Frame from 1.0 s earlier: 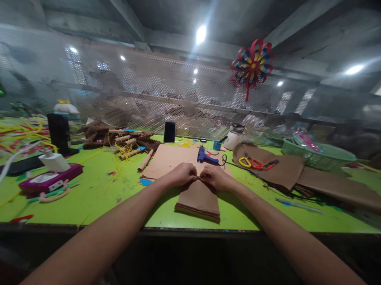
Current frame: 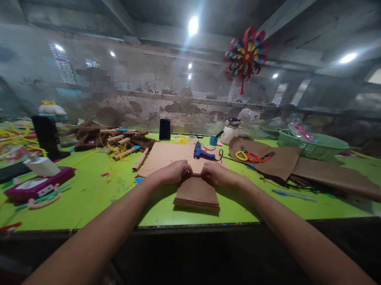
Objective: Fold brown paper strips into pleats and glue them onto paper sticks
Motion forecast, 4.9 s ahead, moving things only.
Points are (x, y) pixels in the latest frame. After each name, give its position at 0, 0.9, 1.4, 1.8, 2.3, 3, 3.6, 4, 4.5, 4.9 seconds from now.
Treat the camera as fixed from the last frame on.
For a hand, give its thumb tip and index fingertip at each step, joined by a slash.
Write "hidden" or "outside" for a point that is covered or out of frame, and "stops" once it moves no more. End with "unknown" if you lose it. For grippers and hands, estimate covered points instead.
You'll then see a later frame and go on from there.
stack of brown paper strips: (196, 192) (196, 194) (197, 193) (195, 191) (189, 191) (193, 195) (193, 199) (197, 195) (202, 187) (202, 187)
right hand: (210, 178)/(204, 179) (207, 176)/(203, 178) (203, 179)/(203, 177) (204, 168)/(201, 170) (199, 171)/(197, 170) (197, 170)/(199, 172) (198, 171)/(200, 173) (200, 167)/(199, 167) (206, 154)/(208, 166) (205, 161)/(205, 165)

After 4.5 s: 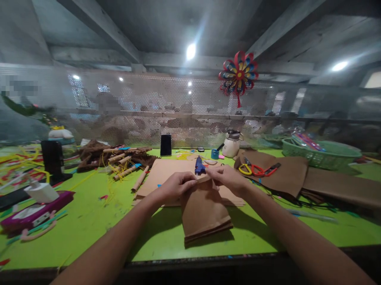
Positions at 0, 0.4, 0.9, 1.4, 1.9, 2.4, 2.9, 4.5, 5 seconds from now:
stack of brown paper strips: (204, 210) (204, 210) (205, 210) (202, 209) (204, 206) (211, 240) (201, 218) (207, 213) (208, 213)
left hand: (198, 183)/(197, 188) (198, 183)/(201, 185) (199, 186)/(200, 188) (192, 187)/(187, 191) (191, 188)/(190, 192) (203, 208)/(200, 214) (194, 177)/(198, 184) (193, 195)/(195, 198) (199, 194)/(195, 195)
right hand: (206, 173)/(209, 185) (206, 180)/(207, 184) (204, 183)/(203, 185) (204, 183)/(205, 188) (214, 174)/(205, 175) (217, 207)/(205, 202) (203, 194)/(204, 197) (215, 196)/(215, 194) (211, 195)/(210, 195)

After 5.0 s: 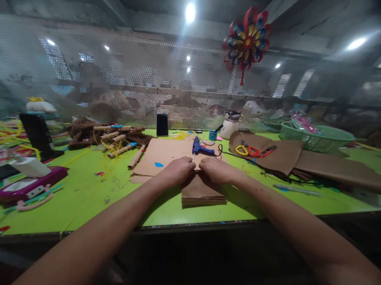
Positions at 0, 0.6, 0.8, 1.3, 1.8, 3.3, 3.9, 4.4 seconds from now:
stack of brown paper strips: (202, 188) (202, 191) (194, 188) (196, 188) (193, 185) (195, 185) (195, 183) (197, 177)
left hand: (194, 171)/(191, 173) (191, 171)/(189, 174) (191, 157)/(186, 169) (193, 168)/(190, 174) (193, 166)/(193, 170) (193, 167)/(189, 170) (193, 166)/(190, 171) (188, 159)/(184, 166)
right hand: (206, 173)/(204, 173) (207, 171)/(206, 173) (202, 167)/(201, 167) (201, 164)/(200, 167) (199, 168)/(194, 166) (198, 167)/(196, 170) (204, 165)/(207, 171) (209, 158)/(212, 164)

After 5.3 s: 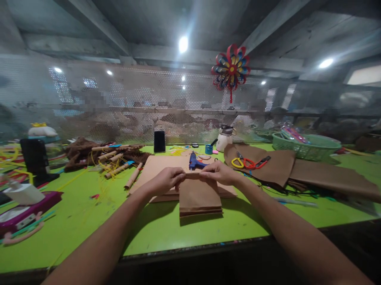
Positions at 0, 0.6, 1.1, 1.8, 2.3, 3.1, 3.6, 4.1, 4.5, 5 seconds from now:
stack of brown paper strips: (199, 196) (210, 220) (188, 202) (192, 202) (193, 203) (194, 200) (193, 202) (194, 197) (193, 203) (189, 202)
left hand: (187, 176)/(182, 185) (192, 186)/(196, 190) unknown
right hand: (201, 176)/(203, 182) (220, 182)/(198, 180) (198, 184)/(197, 189) (198, 183)/(198, 186) (196, 187)/(197, 189) (206, 190)/(204, 189) (201, 188)/(201, 188) (203, 190)/(202, 190) (202, 185)/(201, 187) (196, 180)/(193, 183)

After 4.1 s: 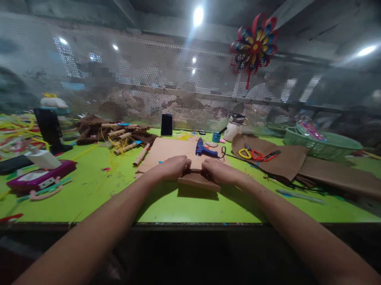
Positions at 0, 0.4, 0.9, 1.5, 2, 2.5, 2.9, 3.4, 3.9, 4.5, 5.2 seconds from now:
left hand: (182, 172)/(186, 173) (189, 169)/(190, 171) (196, 162)/(194, 172) (197, 164)/(195, 169) (196, 165)/(193, 168) (194, 163)/(191, 167) (196, 163)/(197, 164) (197, 163)/(199, 165) (196, 160)/(188, 169) (198, 164)/(195, 166) (192, 160)/(187, 168)
right hand: (208, 174)/(206, 174) (207, 169)/(206, 171) (203, 163)/(199, 166) (204, 160)/(200, 156) (206, 161)/(205, 163) (206, 160)/(204, 160) (204, 161)/(203, 161) (203, 159)/(201, 164) (212, 158)/(207, 162) (200, 162)/(197, 165) (209, 157)/(208, 164)

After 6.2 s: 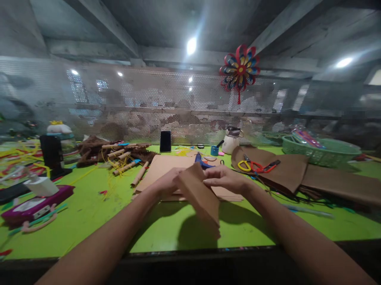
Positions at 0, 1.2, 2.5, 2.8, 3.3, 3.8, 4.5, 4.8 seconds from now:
stack of brown paper strips: (201, 196) (196, 199) (196, 199) (192, 201) (197, 197) (198, 196) (198, 193) (200, 195)
right hand: (206, 184)/(203, 188) (208, 189)/(207, 191) (211, 185)/(207, 185) (204, 180)/(203, 184) (204, 175)/(205, 180) (207, 173)/(204, 175) (206, 170)/(202, 173) (204, 172)/(204, 176)

